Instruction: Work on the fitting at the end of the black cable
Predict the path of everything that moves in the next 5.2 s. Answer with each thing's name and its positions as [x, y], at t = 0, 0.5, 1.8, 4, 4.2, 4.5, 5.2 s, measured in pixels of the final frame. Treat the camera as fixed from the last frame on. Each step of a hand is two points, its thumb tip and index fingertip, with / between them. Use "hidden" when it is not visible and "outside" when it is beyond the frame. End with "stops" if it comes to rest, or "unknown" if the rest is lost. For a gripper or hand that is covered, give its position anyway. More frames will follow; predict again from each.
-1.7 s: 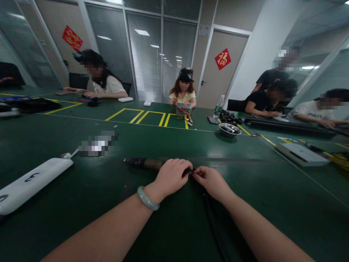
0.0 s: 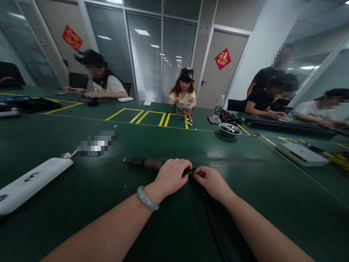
black cable with cylindrical fitting: [157, 165] [157, 165] [157, 165] hidden hidden hidden [238, 163]
left hand: [188, 173]/[191, 170] [188, 174]/[190, 172] [187, 174]/[190, 172] [189, 178]/[190, 166] [190, 178]/[191, 167] [190, 178]/[190, 166] [188, 173]/[187, 150]

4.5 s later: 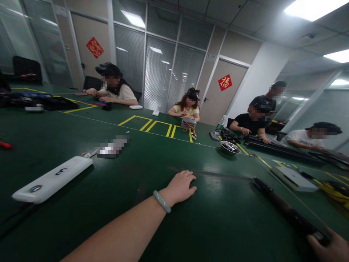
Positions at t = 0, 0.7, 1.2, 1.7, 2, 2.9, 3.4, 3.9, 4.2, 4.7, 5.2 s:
black cable with cylindrical fitting: hidden [238, 180] [177, 171] [174, 173] [173, 174] [166, 174] [166, 176] [169, 177] stops
left hand: [198, 188]/[197, 178] [197, 184]/[197, 163] [201, 179]/[203, 171] [203, 190]/[202, 174] [198, 188]/[200, 180] [192, 181]/[192, 178] [193, 183]/[193, 180] [200, 189]/[199, 185] stops

